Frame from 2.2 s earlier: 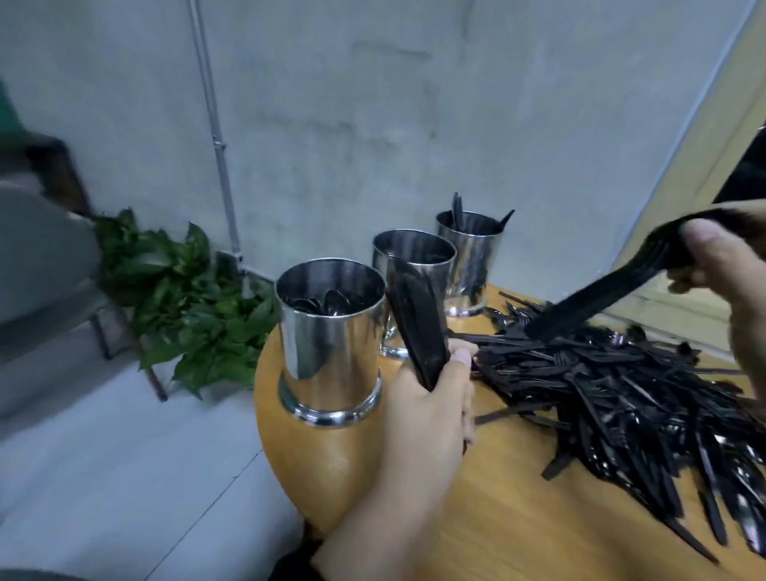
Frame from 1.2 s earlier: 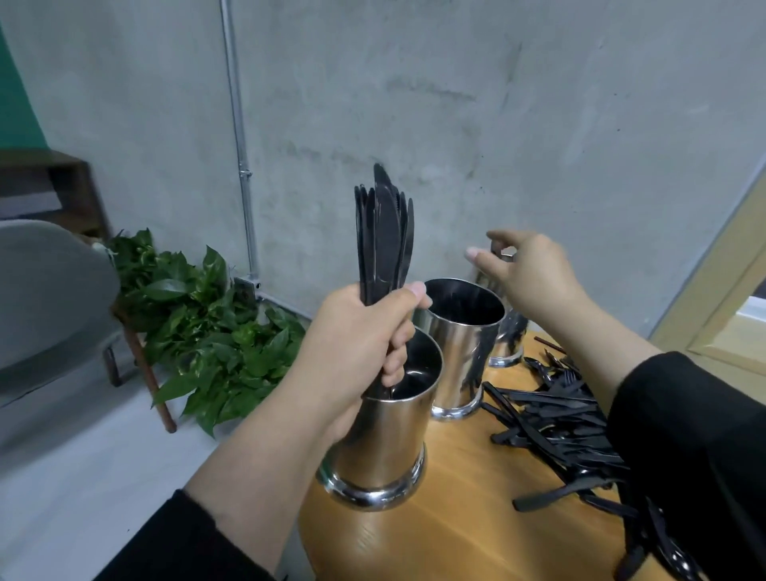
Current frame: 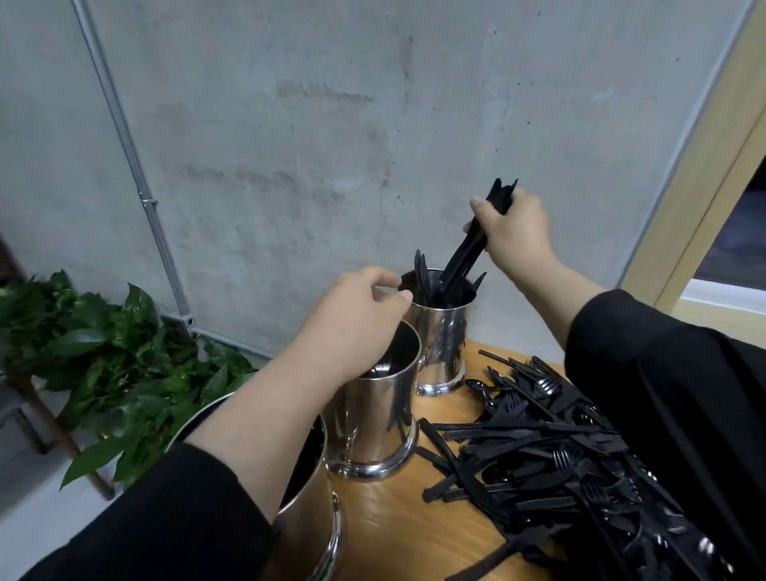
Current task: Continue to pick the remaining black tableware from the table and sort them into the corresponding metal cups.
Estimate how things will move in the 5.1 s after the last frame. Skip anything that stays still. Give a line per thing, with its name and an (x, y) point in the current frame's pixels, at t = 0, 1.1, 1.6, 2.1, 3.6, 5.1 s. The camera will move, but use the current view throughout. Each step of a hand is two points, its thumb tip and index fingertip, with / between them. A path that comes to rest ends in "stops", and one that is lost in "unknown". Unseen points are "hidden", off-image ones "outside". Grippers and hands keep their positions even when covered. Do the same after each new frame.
bunch of black plastic knives: (470, 246) (442, 295) stops
bunch of black plastic forks: hidden hidden hidden hidden (637, 492) (698, 567)
left hand: (405, 284)/(404, 276) outside/(617, 542) (614, 550)/(583, 493) (618, 522)/(609, 499) (617, 502)/(656, 512) outside
right hand: (475, 197)/(480, 214) outside outside (675, 580)/(660, 560) (681, 555)/(667, 511) outside

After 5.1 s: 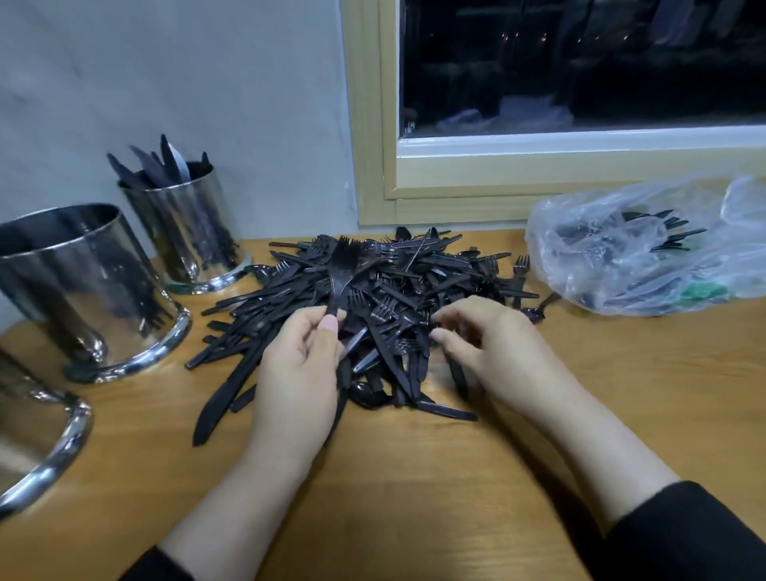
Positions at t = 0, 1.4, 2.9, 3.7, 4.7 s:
bunch of black plastic forks: (336, 294) (336, 309) (307, 303) (261, 285) (258, 295)
black plastic fork: hidden hidden hidden (383, 311) (281, 287)
left hand: (327, 317)/(353, 322) (335, 319)/(355, 326) (299, 313)/(320, 325) (263, 303)/(291, 315) (260, 314)/(273, 339)
right hand: (436, 332)/(431, 318) (411, 288)/(410, 280) (406, 320)/(399, 293) (410, 282)/(410, 294) (327, 326)/(323, 314)

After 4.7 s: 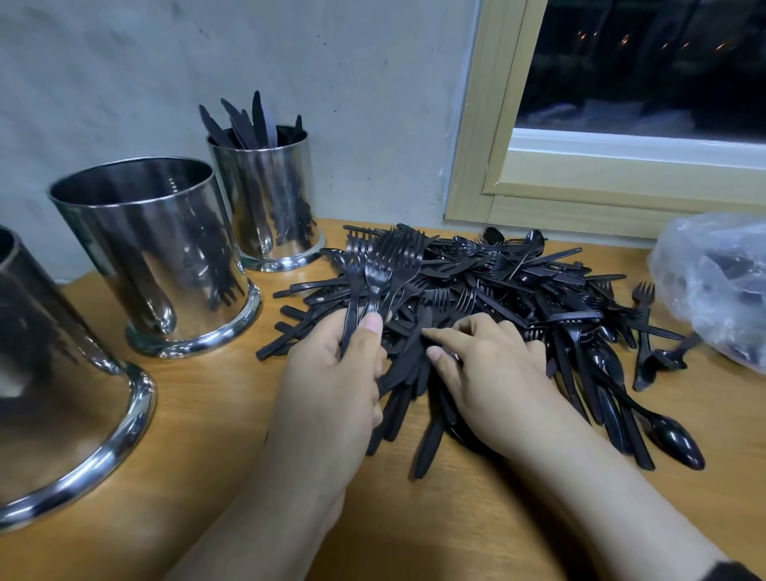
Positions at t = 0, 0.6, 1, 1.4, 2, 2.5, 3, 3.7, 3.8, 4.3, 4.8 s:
bunch of black plastic forks: (369, 294) (355, 289) (348, 299) (393, 320) (428, 353) (375, 329) (386, 347) (405, 349) (432, 355) (482, 386) (474, 389)
black plastic fork: (397, 287) (381, 283) (373, 287) hidden hidden hidden hidden hidden hidden hidden hidden
black plastic fork: hidden (446, 332) (471, 312) (414, 343) hidden hidden hidden hidden hidden hidden hidden
black plastic spoon: hidden hidden hidden hidden hidden (496, 452) (485, 437) (580, 406) (578, 390) (566, 384) (562, 377)
left hand: (369, 317)/(379, 349) (354, 309)/(372, 337) (365, 317)/(378, 338) (393, 331)/(424, 349) (467, 383)/(439, 416) (413, 349)/(410, 382) (423, 365)/(430, 406) (449, 369)/(460, 414) (475, 376)/(490, 409) (507, 396)/(496, 461) (507, 402)/(509, 440)
right hand: (431, 339)/(419, 321) (446, 332)/(431, 331) (470, 305)/(477, 294) (415, 335)/(415, 332) (452, 302)/(467, 357) (498, 419)/(499, 408) (454, 434)/(448, 383) (577, 336)/(593, 347) (633, 318)/(650, 335) (699, 346)/(697, 341) (665, 443)/(657, 403)

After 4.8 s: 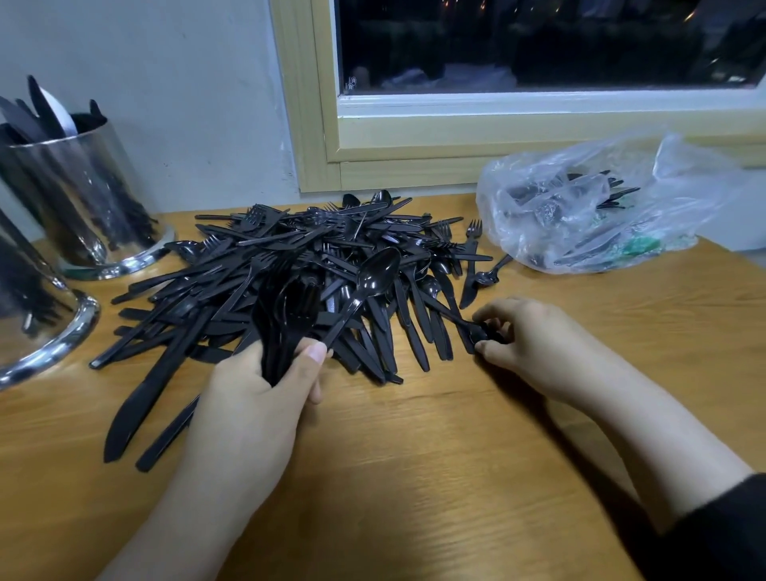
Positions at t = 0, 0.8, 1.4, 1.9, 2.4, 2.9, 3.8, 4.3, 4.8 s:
bunch of black plastic forks: (283, 335) (280, 337) (283, 332) (299, 338) (291, 336) (294, 336) (292, 337) (315, 350) (339, 361)
black plastic spoon: (353, 305) (353, 299) (371, 322) (391, 336) (369, 320) (368, 313) (353, 306) (374, 318) (373, 314)
black plastic spoon: (464, 325) (411, 339) (388, 316) (401, 332) (374, 316) (373, 310) (359, 303) (379, 315) (376, 314)
black plastic spoon: (494, 272) (494, 272) (494, 272) (494, 272) (494, 272) (482, 289) (380, 328) stops
left hand: (313, 338)/(323, 370) (309, 330)/(323, 346) (320, 352)/(325, 381) (343, 357)/(351, 393) (327, 350)/(337, 389) (326, 344)/(341, 364) (329, 344)/(336, 347) (351, 349)/(362, 361) (366, 363)/(377, 385)
right hand: (474, 342)/(470, 313) (451, 311)/(434, 312) (435, 301)/(432, 278) (433, 301)/(452, 292) (496, 281)/(486, 257) (483, 291)/(481, 287) (393, 266)/(391, 287) (402, 268)/(396, 287) (392, 277)/(392, 297)

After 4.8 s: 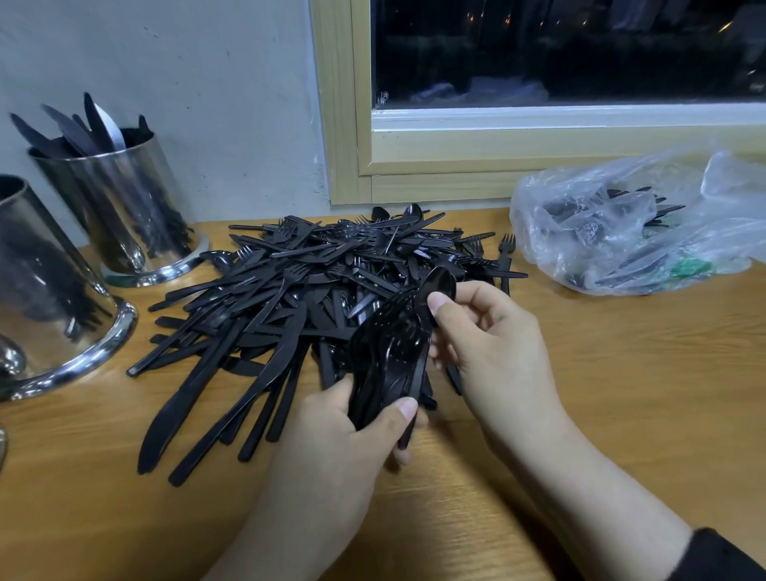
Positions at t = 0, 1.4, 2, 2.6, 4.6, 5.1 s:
bunch of black plastic forks: (377, 383) (316, 356) (307, 354) (321, 366) outside outside
black plastic spoon: (413, 335) (371, 322) (355, 320) (365, 327) outside hidden
black plastic spoon: (416, 335) (374, 320) (358, 316) (371, 323) outside hidden
black plastic spoon: (423, 353) (397, 333) (370, 326) (365, 324) hidden hidden
black plastic spoon: hidden (468, 305) (487, 314) (404, 337) outside hidden
left hand: (405, 387)/(416, 411) (349, 371)/(361, 412) (340, 362)/(354, 405) (347, 356)/(361, 395) outside outside
right hand: (432, 297)/(432, 318) (464, 313)/(469, 283) (476, 272)/(471, 300) (413, 287)/(410, 315) outside unknown

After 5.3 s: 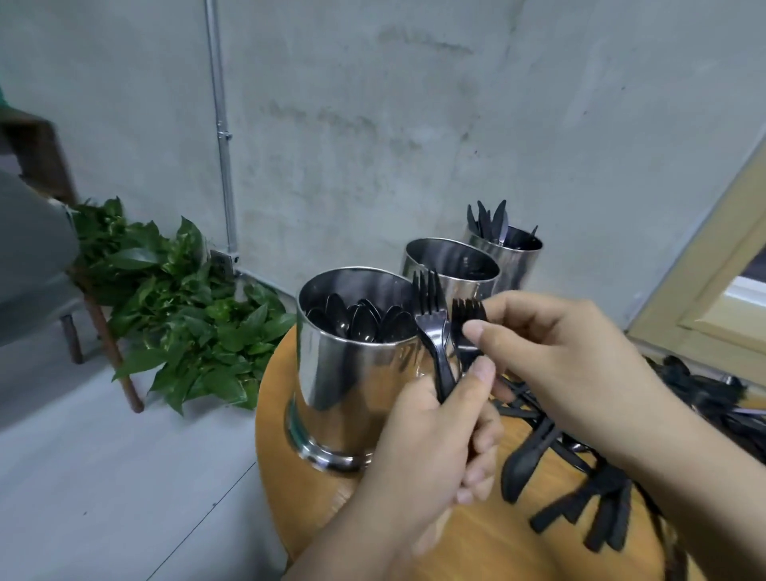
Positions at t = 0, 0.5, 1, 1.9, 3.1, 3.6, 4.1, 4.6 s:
bunch of black plastic forks: (448, 353) (524, 373) (522, 397) (563, 314) hidden hidden hidden hidden
black plastic knife: (535, 449) (535, 449) (535, 449) (535, 449) hidden (557, 448) (663, 499) outside
black plastic knife: (563, 478) (563, 478) (563, 478) (563, 478) (563, 478) (563, 478) (563, 478) (589, 478)
left hand: (492, 357)/(501, 408) (525, 375)/(536, 388) (522, 372)/(560, 417) (553, 333)/(556, 335) (552, 428)/(527, 399) (543, 449)/(531, 444) (660, 492)/(647, 469) (616, 495)/(585, 451)
right hand: (464, 325)/(473, 356) (593, 313)/(596, 349) (541, 357)/(538, 343) (576, 282)/(562, 281) (626, 484)/(610, 466) (690, 495)/(668, 472) (689, 508)/(671, 500) outside

